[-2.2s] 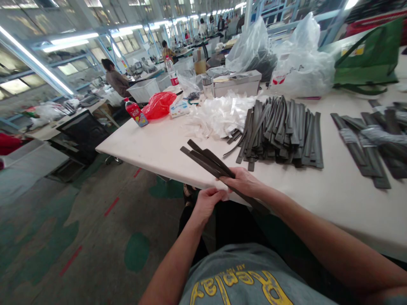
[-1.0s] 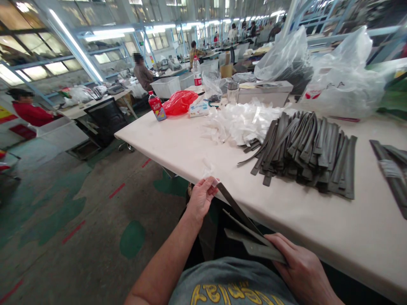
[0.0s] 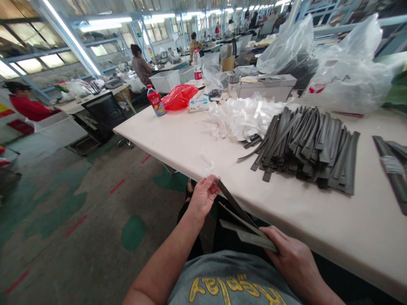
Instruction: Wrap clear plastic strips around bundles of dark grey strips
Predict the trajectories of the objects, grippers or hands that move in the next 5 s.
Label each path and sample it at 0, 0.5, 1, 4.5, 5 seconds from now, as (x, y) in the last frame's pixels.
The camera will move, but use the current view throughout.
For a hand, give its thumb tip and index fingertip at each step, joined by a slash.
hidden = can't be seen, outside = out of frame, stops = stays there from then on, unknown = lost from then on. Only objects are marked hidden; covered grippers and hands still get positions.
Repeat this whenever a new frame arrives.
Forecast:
bundle of dark grey strips: (256, 232) (248, 214) (241, 210) hidden hidden
clear plastic strip: (209, 169) (229, 197) (228, 202) hidden hidden
left hand: (213, 175)/(213, 178) (234, 200)/(237, 201) (219, 183)/(221, 184) (211, 142)/(213, 145) (220, 133)/(216, 134)
right hand: (266, 242)/(259, 232) (245, 223)/(246, 232) (239, 218)/(243, 229) unknown

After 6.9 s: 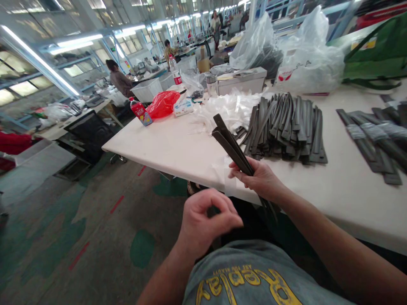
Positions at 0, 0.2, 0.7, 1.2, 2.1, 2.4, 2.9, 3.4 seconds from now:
bundle of dark grey strips: (244, 165) (238, 170) (232, 178) (257, 184) (253, 189) (252, 185) stops
clear plastic strip: (226, 171) (223, 177) (224, 188) (198, 172) (206, 171) (224, 173) (233, 183) (236, 180)
left hand: (231, 207)/(220, 209) (233, 197)/(230, 191) (233, 201)/(234, 199) (205, 167)/(206, 171) (221, 172)/(221, 172) (241, 185)/(243, 187) (232, 178)/(235, 180) (227, 174)/(228, 171)
right hand: (232, 173)/(231, 168) (231, 180)/(227, 175) (228, 185)/(222, 182) (251, 192)/(254, 201) (247, 199)/(247, 206) (250, 195)/(251, 202) (246, 194)/(246, 199) (247, 193)/(249, 200)

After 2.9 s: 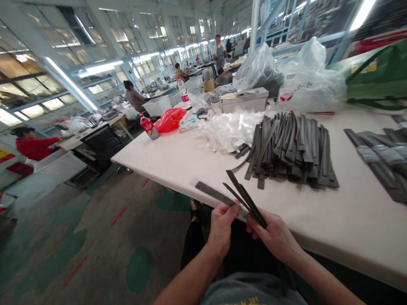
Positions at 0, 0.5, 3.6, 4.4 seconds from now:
bundle of dark grey strips: (252, 212) (253, 211) hidden (387, 182)
clear plastic strip: (234, 206) (236, 203) hidden (387, 182)
clear plastic strip: hidden hidden (212, 182) (233, 212)
left hand: (233, 200)/(236, 202) (227, 195)/(229, 192) (210, 178)/(209, 180) (233, 217)/(237, 217)

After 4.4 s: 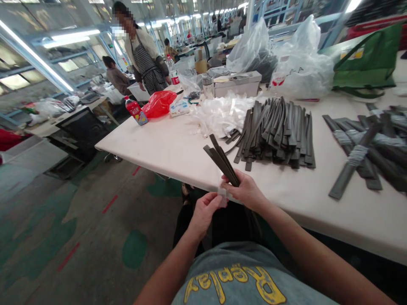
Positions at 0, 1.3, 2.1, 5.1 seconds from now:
bundle of dark grey strips: (230, 174) (219, 198) (216, 195) hidden
clear plastic strip: (223, 191) (178, 180) (191, 187) hidden
left hand: (222, 196)/(226, 196) (193, 186)/(195, 186) (198, 190)/(201, 190) (227, 137)/(231, 133)
right hand: (223, 184)/(224, 179) (216, 202)/(222, 209) (214, 202)/(220, 210) unknown

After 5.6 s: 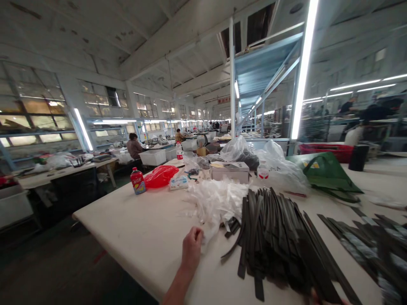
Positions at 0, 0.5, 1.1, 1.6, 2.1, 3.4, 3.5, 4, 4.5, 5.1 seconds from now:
bundle of dark grey strips: hidden hidden (257, 299) (244, 288) (251, 292) outside outside outside outside outside
clear plastic strip: (205, 233) (213, 261) (220, 284) (225, 294) outside (220, 287) (221, 289) (225, 299) outside outside
left hand: (202, 231)/(204, 235) (215, 284)/(220, 283) outside outside outside (221, 283)/(224, 289) (220, 283)/(224, 289) (226, 291)/(226, 296) outside outside

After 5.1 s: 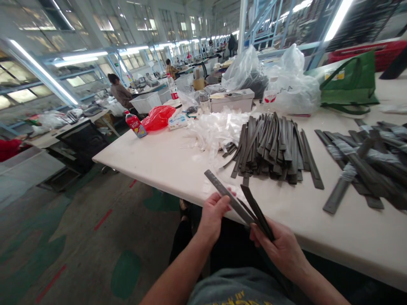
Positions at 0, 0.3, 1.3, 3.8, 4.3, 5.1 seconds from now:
bundle of dark grey strips: (256, 220) (247, 215) (243, 215) (350, 159) (387, 152) (343, 158)
clear plastic strip: (226, 193) (234, 209) (230, 208) hidden hidden (337, 149)
left hand: (236, 202)/(238, 200) (229, 198)/(232, 198) (221, 197)/(222, 193) unknown
right hand: (251, 224)/(252, 233) (245, 222)/(247, 230) (242, 221)/(243, 230) (336, 163)/(344, 161) (366, 158)/(376, 157) (300, 197)/(291, 199)

